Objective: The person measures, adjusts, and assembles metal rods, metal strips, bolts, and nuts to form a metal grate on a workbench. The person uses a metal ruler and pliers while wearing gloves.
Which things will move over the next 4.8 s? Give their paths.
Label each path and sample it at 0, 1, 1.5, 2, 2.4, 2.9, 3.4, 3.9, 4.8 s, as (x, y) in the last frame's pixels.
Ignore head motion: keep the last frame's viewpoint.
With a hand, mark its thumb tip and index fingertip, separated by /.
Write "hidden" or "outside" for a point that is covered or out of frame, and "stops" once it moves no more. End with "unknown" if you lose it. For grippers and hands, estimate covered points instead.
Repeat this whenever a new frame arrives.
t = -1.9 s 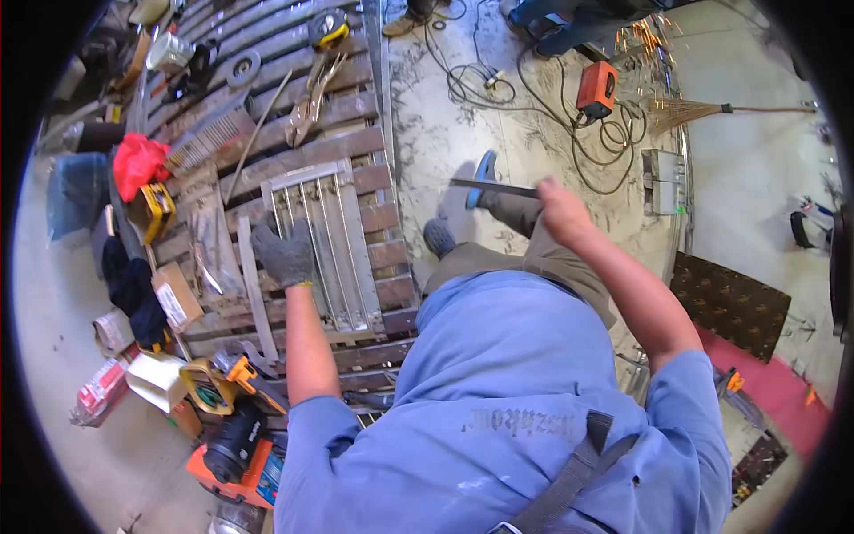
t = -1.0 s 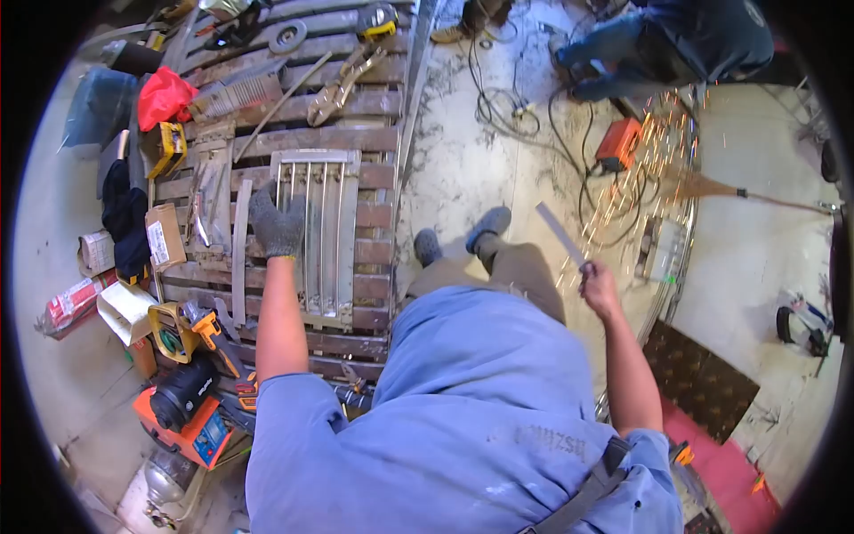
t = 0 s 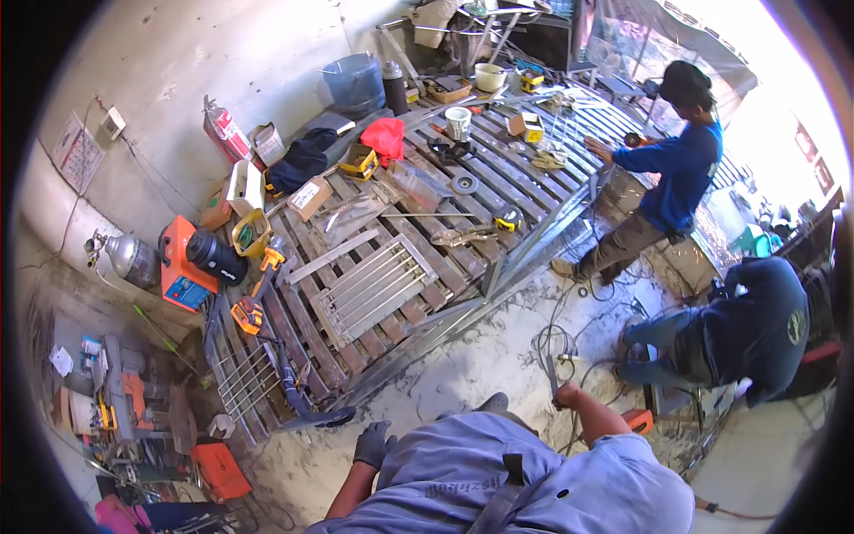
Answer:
flat steel ruler: (552, 375) (554, 392) (589, 390) (573, 360) (547, 298) (462, 292) (400, 312) (416, 325) (400, 267)
left hand: (394, 437)/(388, 421) (380, 457)/(380, 456) (397, 478)/(399, 478) (408, 418)/(408, 416) (455, 406)/(447, 406) (448, 373)/(437, 373) (420, 333)/(409, 334) (420, 349)/(420, 351) (415, 297)/(400, 304)
right hand: (553, 398)/(553, 400) (566, 417)/(565, 416) (596, 417)/(593, 418) (582, 374)/(582, 377) (566, 322)/(563, 318) (492, 320)/(489, 313) (428, 347)/(421, 340) (441, 273)/(441, 267) (386, 245)/(378, 245)

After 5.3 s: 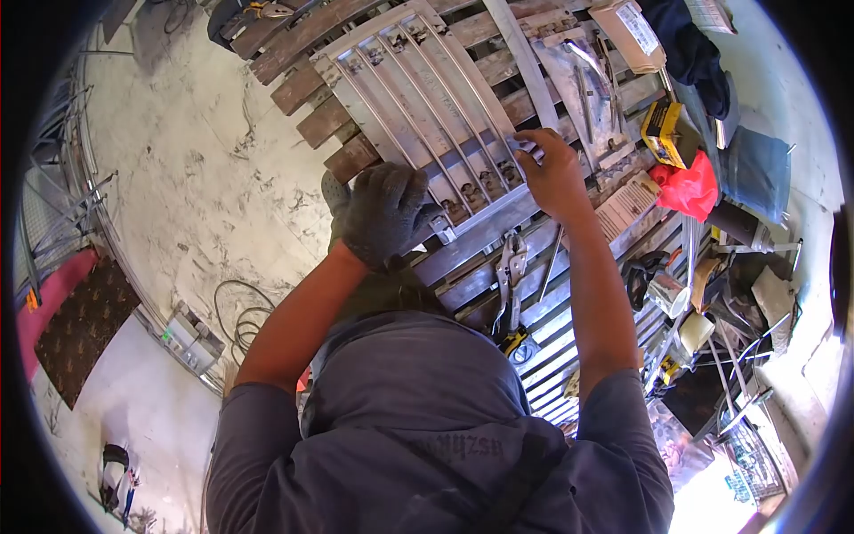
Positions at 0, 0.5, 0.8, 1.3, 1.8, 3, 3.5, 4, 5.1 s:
left hand: (426, 202)/(419, 169) (395, 211)/(388, 181) (406, 204)/(402, 183) (420, 221)/(414, 200) (423, 222)/(417, 200) (426, 217)/(424, 203) (433, 219)/(429, 205) stops
right hand: (521, 155)/(518, 136) (514, 140)/(500, 119) (514, 144)/(502, 121) (523, 149)/(510, 128) (528, 153)/(517, 136) stops

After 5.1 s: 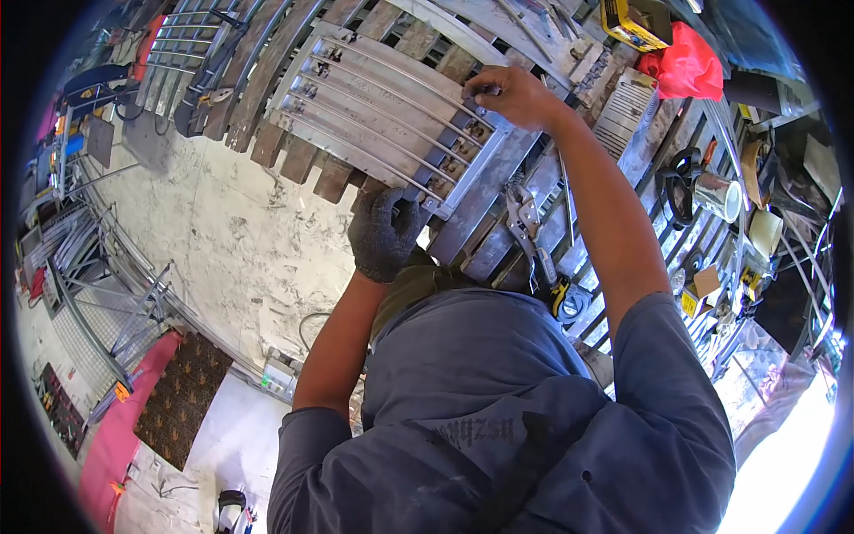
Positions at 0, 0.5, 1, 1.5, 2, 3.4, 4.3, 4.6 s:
thin short metal strip: hidden hidden hidden hidden hidden (553, 18) (408, 224) (403, 213)
left hand: (416, 202)/(404, 192) (413, 201)/(405, 193) (413, 201)/(404, 193) (402, 195)/(390, 185) (423, 160)/(417, 151) (529, 8)/(526, 4) (407, 216)/(404, 206) (407, 207)/(405, 198)
right hand: (477, 101)/(469, 95) (477, 101)/(468, 94) (476, 100)/(467, 93) (493, 101)/(473, 82) (583, 253)/(579, 240) (485, 374)/(495, 362) (401, 237)/(412, 232) (394, 221)/(409, 217)

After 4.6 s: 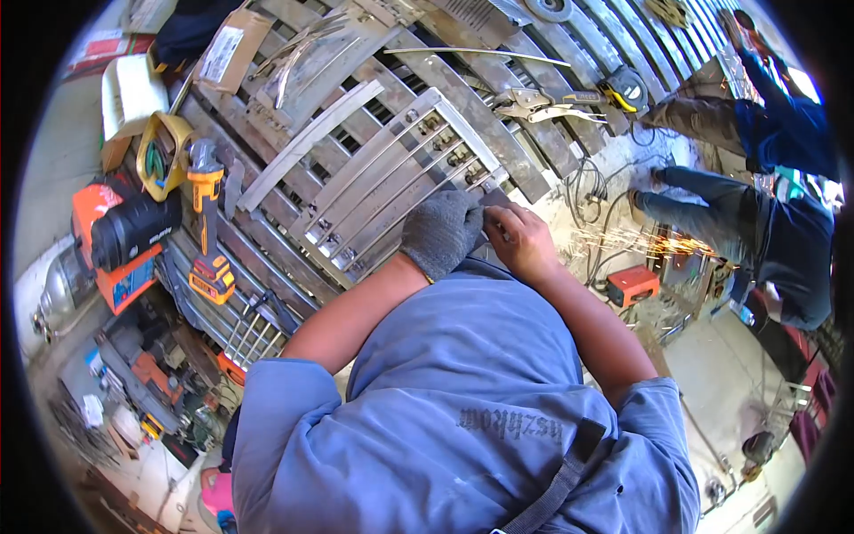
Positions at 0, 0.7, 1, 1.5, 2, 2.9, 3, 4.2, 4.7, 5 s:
thin short metal strip: (483, 216) (465, 210) (460, 207) (457, 204) (438, 186) (437, 173) (436, 174) (439, 173) stops
left hand: (478, 211)/(470, 210) (449, 228)/(454, 215) (442, 221)/(443, 206) (439, 203)/(436, 189) (400, 145)/(391, 126) (403, 135)/(397, 127) stops
right hand: (487, 226)/(489, 212) (478, 224)/(479, 196) (476, 226)/(483, 193) (482, 227)/(485, 192) (461, 219)/(480, 220) (469, 212)/(475, 216) (469, 211)/(474, 217) (475, 208)/(475, 214) (481, 202)/(475, 214) (482, 197)/(475, 213)

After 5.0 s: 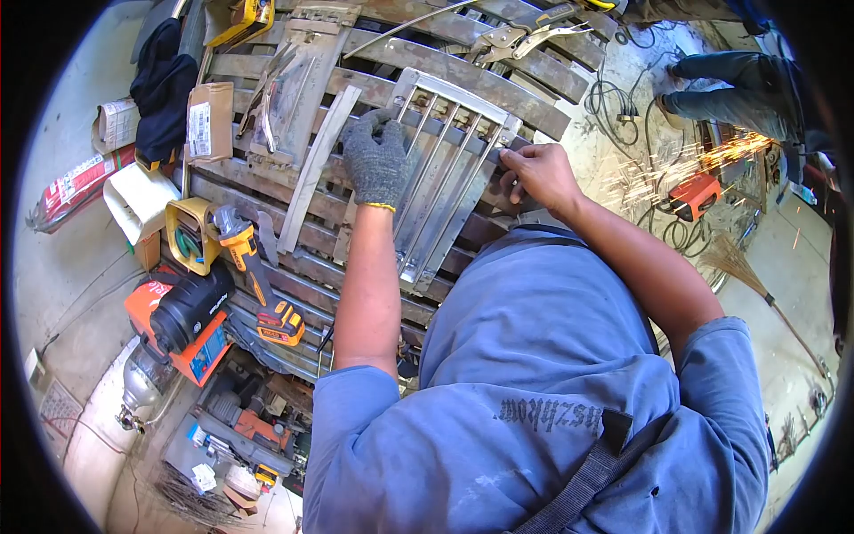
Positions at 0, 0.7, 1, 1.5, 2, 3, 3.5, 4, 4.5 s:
left hand: (395, 124)/(389, 116) (406, 127)/(390, 116) (429, 142)/(390, 117) (427, 139)/(389, 118) stops
right hand: (502, 153)/(503, 172) (500, 162)/(503, 173) (499, 167)/(503, 174) stops

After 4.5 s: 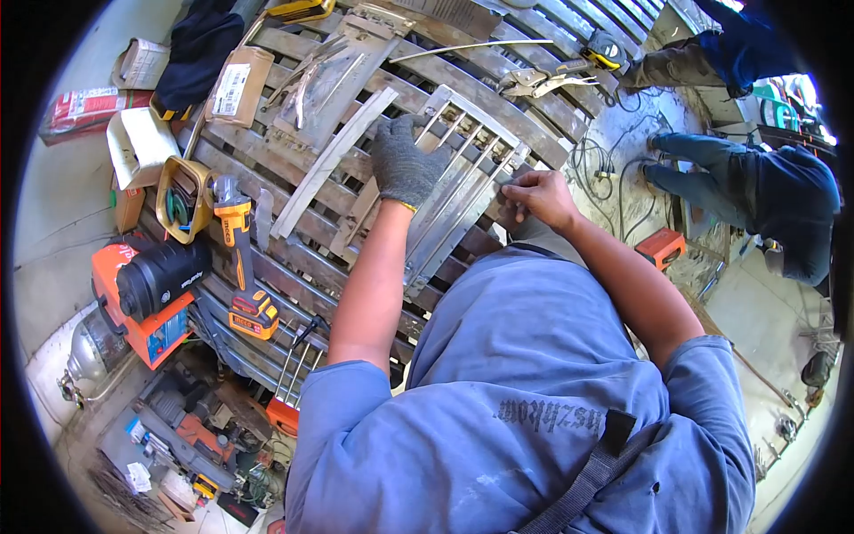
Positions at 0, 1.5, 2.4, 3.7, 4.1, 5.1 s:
left hand: (447, 147)/(423, 124) (439, 154)/(415, 131) (441, 156)/(417, 131) (436, 190)/(401, 163) unknown
right hand: (505, 188)/(508, 197) (503, 193)/(512, 203) (511, 204)/(517, 192) stops

